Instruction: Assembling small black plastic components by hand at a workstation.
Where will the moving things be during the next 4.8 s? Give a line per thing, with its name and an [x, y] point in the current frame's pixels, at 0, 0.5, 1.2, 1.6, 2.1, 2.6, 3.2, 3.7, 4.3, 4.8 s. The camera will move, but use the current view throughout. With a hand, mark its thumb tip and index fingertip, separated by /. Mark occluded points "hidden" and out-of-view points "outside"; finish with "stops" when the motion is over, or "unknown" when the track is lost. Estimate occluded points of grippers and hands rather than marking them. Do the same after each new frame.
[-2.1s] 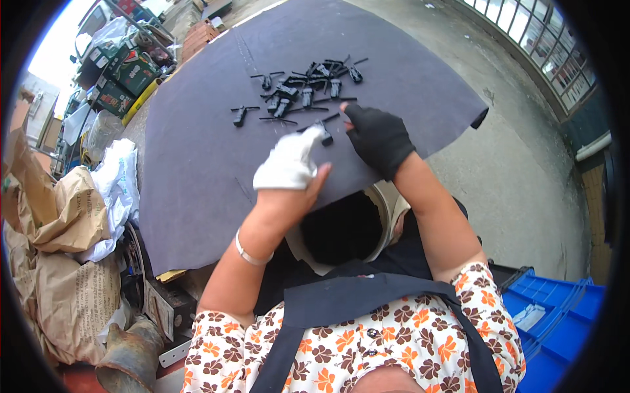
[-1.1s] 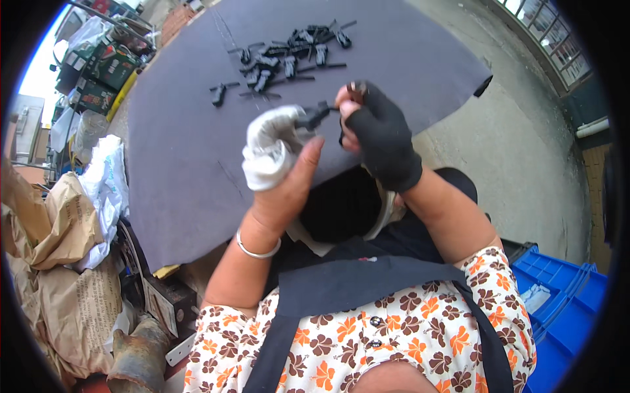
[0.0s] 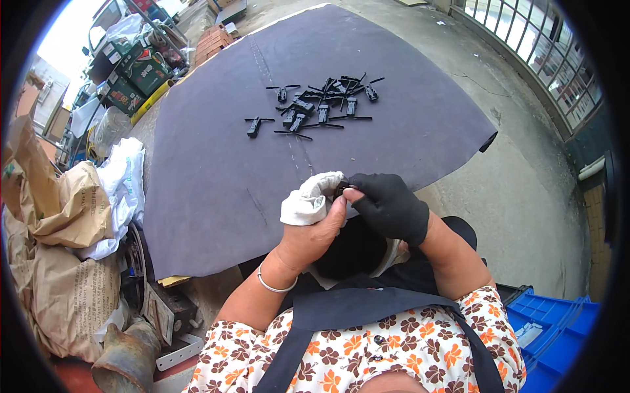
black plastic T-shaped part: hidden hidden hidden hidden hidden [326, 147] [343, 175] [333, 193] [335, 192] [328, 194]
black plastic T-shaped part: [323, 114] [323, 114] [323, 114] [323, 114] [323, 114] [342, 148] stops
left hand: [342, 200]/[339, 181] [341, 198]/[342, 179] [339, 199]/[346, 179] [339, 201]/[344, 188] [301, 157]/[295, 135] [312, 146]/[323, 132] [321, 192]/[328, 175] [329, 196]/[331, 182] [335, 202]/[331, 186] [333, 199]/[325, 181]
right hand: [349, 192]/[349, 191] [349, 193]/[343, 197] [349, 196]/[350, 188] [344, 197]/[343, 197] [356, 190]/[363, 197] [360, 167]/[368, 168] [349, 185]/[342, 172] [337, 222]/[342, 198] [339, 197]/[338, 199] [341, 198]/[338, 198]

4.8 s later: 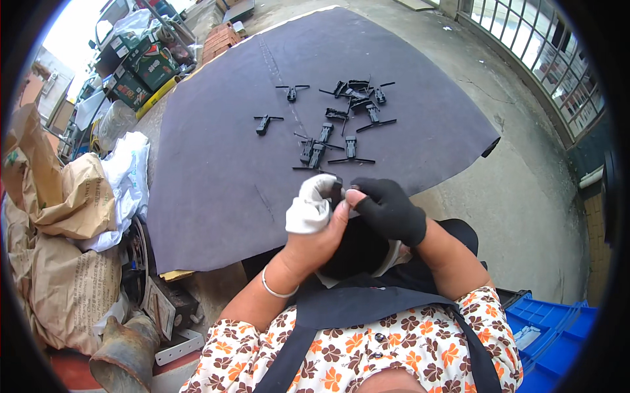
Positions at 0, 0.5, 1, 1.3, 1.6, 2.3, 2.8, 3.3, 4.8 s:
black plastic T-shaped part: [336, 193] [335, 198] [336, 198] [321, 214] [310, 211] hidden hidden hidden hidden
black plastic T-shaped part: [317, 155] [317, 155] [317, 155] [317, 155] [317, 155] [312, 191] [331, 192] [334, 194] [332, 202]
black plastic T-shaped part: [306, 150] [306, 150] [306, 150] [306, 150] [306, 150] [277, 176] [278, 143] stops
left hand: [341, 198]/[334, 180] [336, 204]/[343, 183] [339, 209]/[343, 195] [325, 224]/[328, 209] [322, 225]/[321, 207] [303, 186]/[312, 182] [330, 201]/[332, 188] [337, 206]/[336, 193] [334, 210]/[341, 191]
right hand: [348, 197]/[345, 197] [348, 206]/[347, 196] [345, 204]/[343, 206] [327, 218]/[326, 221] [321, 212]/[322, 214] [334, 212]/[336, 204] [333, 216]/[345, 207] [340, 202]/[338, 201] [346, 201]/[346, 196]

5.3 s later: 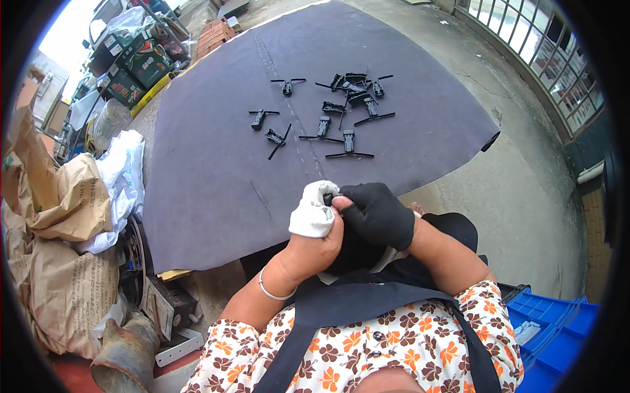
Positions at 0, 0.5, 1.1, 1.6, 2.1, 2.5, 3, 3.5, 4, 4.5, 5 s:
black plastic T-shaped part: [348, 141] [350, 143] [333, 185] [338, 189] [317, 184] [333, 193] [325, 202] hidden hidden hidden hidden
black plastic T-shaped part: [323, 127] [323, 127] [323, 127] [323, 127] [323, 127] [323, 127] [323, 127] [325, 131] [312, 176] [330, 183] [317, 181]
left hand: [336, 208]/[339, 194] [330, 216]/[334, 202] [333, 188]/[332, 173] [338, 195]/[336, 180] [325, 192]/[321, 175] [339, 204]/[346, 185] [331, 213]/[335, 201] [309, 207]/[316, 196] [310, 178]/[310, 165] [333, 196]/[330, 180] [325, 191]/[319, 171]
right hand: [337, 205]/[337, 206] [368, 160]/[375, 155] [335, 207]/[346, 197] [346, 194]/[344, 194] [349, 200]/[346, 194] [348, 199]/[347, 190] [335, 205]/[331, 203] [342, 146]/[345, 140] [333, 198]/[338, 187] [338, 188]/[339, 192] [342, 190]/[342, 190]

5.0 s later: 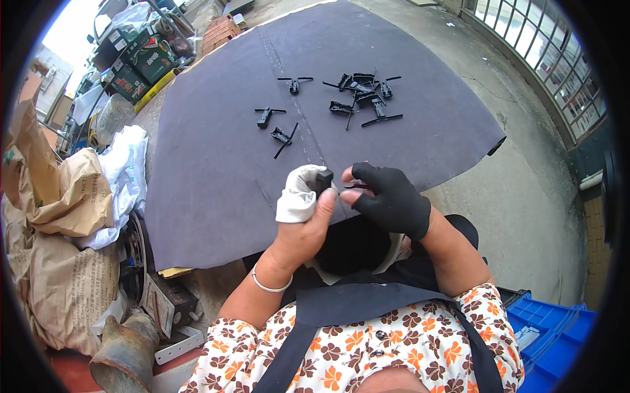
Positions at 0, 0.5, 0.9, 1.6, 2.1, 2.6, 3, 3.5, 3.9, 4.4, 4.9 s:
black plastic T-shaped part: [282, 137] [282, 137] [282, 137] [282, 137] [313, 145] [340, 184] [341, 185] [322, 177] [338, 184] [339, 185] [354, 235]
black plastic T-shaped part: [324, 182] [335, 190] [335, 189] hidden hidden hidden hidden hidden hidden hidden hidden
left hand: [331, 191]/[325, 171] [339, 199]/[343, 178] [341, 198]/[344, 182] [289, 154]/[285, 155] [313, 149]/[308, 141] [345, 195]/[345, 180] [344, 194]/[340, 175] [327, 180]/[325, 158] [344, 193]/[348, 176] [345, 194]/[349, 181] [325, 198]/[316, 176]
right hand: [348, 191]/[348, 190] [347, 202]/[345, 195] [346, 195]/[345, 196] [356, 186]/[370, 192] [347, 184]/[357, 180] [352, 184]/[356, 187] [349, 184]/[345, 186] [360, 195]/[357, 184] [352, 199]/[357, 193] [353, 193]/[352, 195] [365, 198]/[373, 206]

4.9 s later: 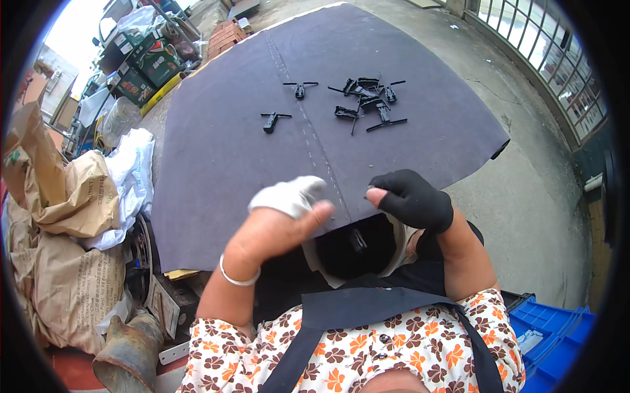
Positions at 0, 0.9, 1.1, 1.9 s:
black plastic T-shaped part: [271, 122] [341, 163] [334, 169] [352, 182]
left hand: [328, 203]/[319, 181] [344, 184]/[326, 156] [345, 182]/[327, 158] [351, 196]/[348, 178]
right hand: [367, 203]/[376, 210] [364, 174]/[370, 176] [354, 194]/[360, 195] [357, 189]/[354, 191]

